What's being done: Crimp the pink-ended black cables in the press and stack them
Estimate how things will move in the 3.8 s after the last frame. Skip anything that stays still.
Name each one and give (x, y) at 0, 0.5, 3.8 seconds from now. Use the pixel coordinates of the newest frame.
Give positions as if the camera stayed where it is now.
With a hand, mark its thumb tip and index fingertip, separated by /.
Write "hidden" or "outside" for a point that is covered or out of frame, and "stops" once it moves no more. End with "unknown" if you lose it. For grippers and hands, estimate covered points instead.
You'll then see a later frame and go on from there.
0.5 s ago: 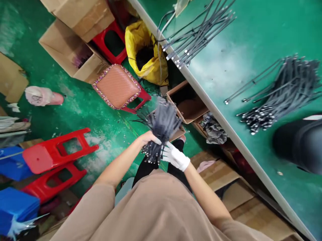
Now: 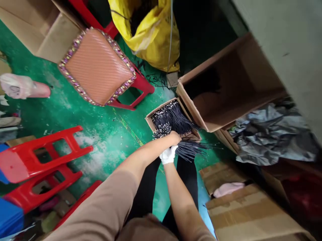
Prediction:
bundle of black cables with metal tips: (185, 146) (179, 126) (183, 139)
right hand: (170, 140)/(164, 137) (165, 127)/(162, 127) (138, 161)/(141, 156)

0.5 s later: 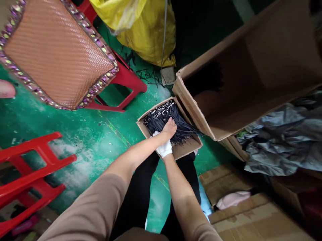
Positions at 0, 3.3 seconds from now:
bundle of black cables with metal tips: (177, 131) (186, 155)
right hand: (161, 133)/(157, 132) (124, 189)/(130, 179)

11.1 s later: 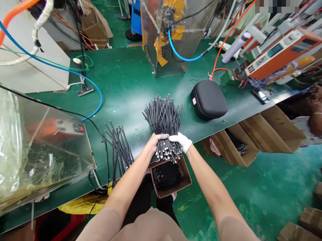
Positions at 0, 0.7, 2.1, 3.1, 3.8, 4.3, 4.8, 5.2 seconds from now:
bundle of black cables with metal tips: (166, 127) (252, 232) outside outside outside outside outside outside
left hand: (169, 137)/(167, 132) outside/(239, 215) outside outside outside outside outside outside
right hand: (169, 139)/(167, 134) outside/(240, 221) outside outside outside outside outside outside

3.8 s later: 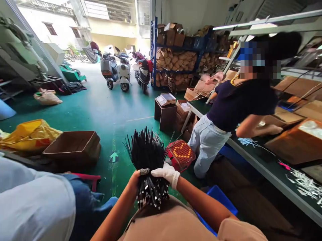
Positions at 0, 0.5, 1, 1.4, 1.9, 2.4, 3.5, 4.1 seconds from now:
bundle of black cables with metal tips: (148, 167) (153, 116) (164, 98) (171, 93) (174, 92) (183, 93) (208, 105) (205, 100)
left hand: (150, 173)/(153, 170) (151, 123)/(153, 125) (163, 106)/(165, 108) (169, 100)/(171, 102) (172, 98)/(174, 100) unknown
right hand: (151, 175)/(152, 170) (152, 119)/(153, 121) (164, 101)/(164, 103) (170, 96)/(171, 100) (173, 96)/(174, 99) (181, 97)/(182, 100) (204, 109)/(210, 115) (197, 108)/(198, 111)

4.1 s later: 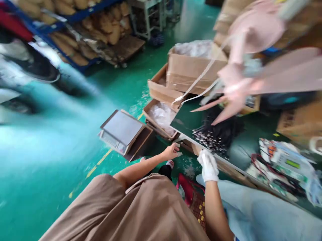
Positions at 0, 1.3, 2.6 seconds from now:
left hand: (181, 155)/(178, 148) (121, 168)/(122, 165) (203, 148)/(199, 141)
right hand: (203, 153)/(204, 150) (152, 136)/(153, 136) (233, 137)/(227, 134)

